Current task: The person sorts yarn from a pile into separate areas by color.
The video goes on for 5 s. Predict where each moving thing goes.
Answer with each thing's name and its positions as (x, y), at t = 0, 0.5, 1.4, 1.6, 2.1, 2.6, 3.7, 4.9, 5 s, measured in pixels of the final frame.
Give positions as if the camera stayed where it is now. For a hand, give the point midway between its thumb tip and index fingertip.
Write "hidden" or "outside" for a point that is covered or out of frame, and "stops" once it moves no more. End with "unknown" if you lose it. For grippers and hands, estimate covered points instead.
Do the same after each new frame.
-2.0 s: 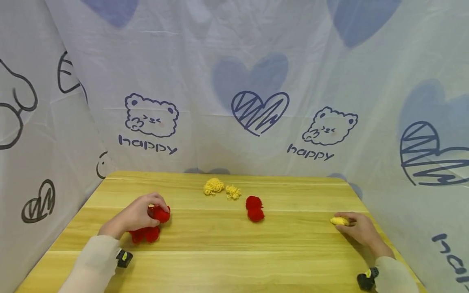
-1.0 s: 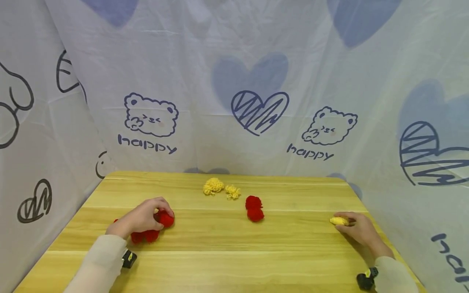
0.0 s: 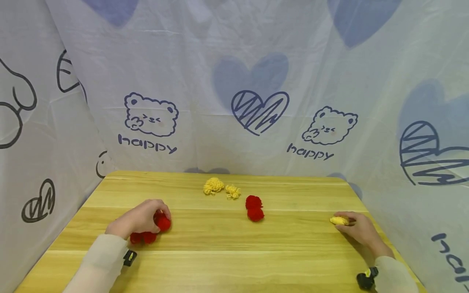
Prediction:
left hand: (167, 221) (180, 208) (217, 208) (221, 209) (230, 208) (235, 207) (249, 206) (250, 209) (250, 210)

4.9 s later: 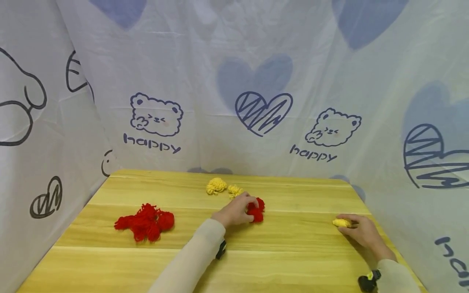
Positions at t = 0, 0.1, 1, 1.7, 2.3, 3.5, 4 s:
oblong red yarn bundle: (256, 210) (256, 210) (255, 208) (252, 206) (248, 204) (230, 202) (219, 197)
left hand: (253, 210) (252, 210) (251, 208) (248, 206) (242, 204) (224, 197) (214, 194)

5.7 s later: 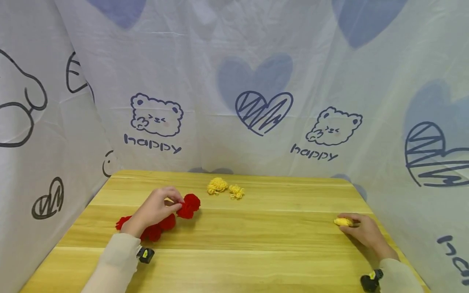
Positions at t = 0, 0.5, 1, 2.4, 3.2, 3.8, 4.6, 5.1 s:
oblong red yarn bundle: (188, 206) (188, 214) (186, 217) (185, 221) stops
left hand: (184, 204) (183, 210) (182, 213) (189, 219) (182, 219) stops
right hand: (331, 218) (332, 218) (332, 218) (332, 218) (331, 218) (330, 217) (291, 197) (259, 191)

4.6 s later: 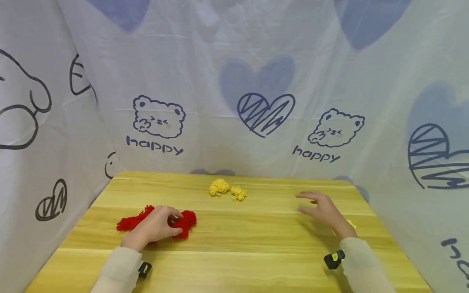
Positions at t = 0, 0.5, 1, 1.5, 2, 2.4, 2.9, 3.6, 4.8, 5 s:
small yellow yarn bundle: (238, 194) (238, 194) (238, 194) (238, 193) (238, 193) (237, 194) (240, 193) (247, 196) (285, 206) (292, 206)
right hand: (293, 199) (261, 193) (241, 192) (235, 190) (233, 192) (233, 193) (237, 191) (244, 196) (279, 205) (286, 205)

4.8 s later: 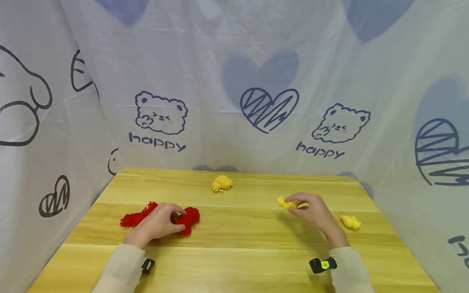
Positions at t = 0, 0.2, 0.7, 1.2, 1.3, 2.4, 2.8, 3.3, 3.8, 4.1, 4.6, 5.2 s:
small yellow yarn bundle: (288, 203) (296, 203) (304, 202) (322, 203) (325, 204) (332, 214) (333, 216) (336, 218) (338, 219) stops
right hand: (282, 202) (289, 202) (298, 202) (314, 203) (317, 204) (326, 212) (328, 214) (332, 215) (334, 214) (333, 211) (318, 203) (295, 200)

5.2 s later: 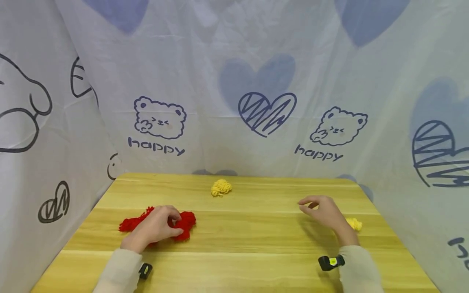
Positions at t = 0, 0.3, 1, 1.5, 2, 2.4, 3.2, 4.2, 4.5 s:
large yellow yarn bundle: (221, 188) (221, 188) (221, 188) (221, 188) (221, 187) (219, 189) (217, 193) (231, 194) (246, 195)
right hand: (294, 203) (283, 201) (242, 190) (226, 189) (220, 188) (220, 187) (218, 190) (232, 191) (247, 192)

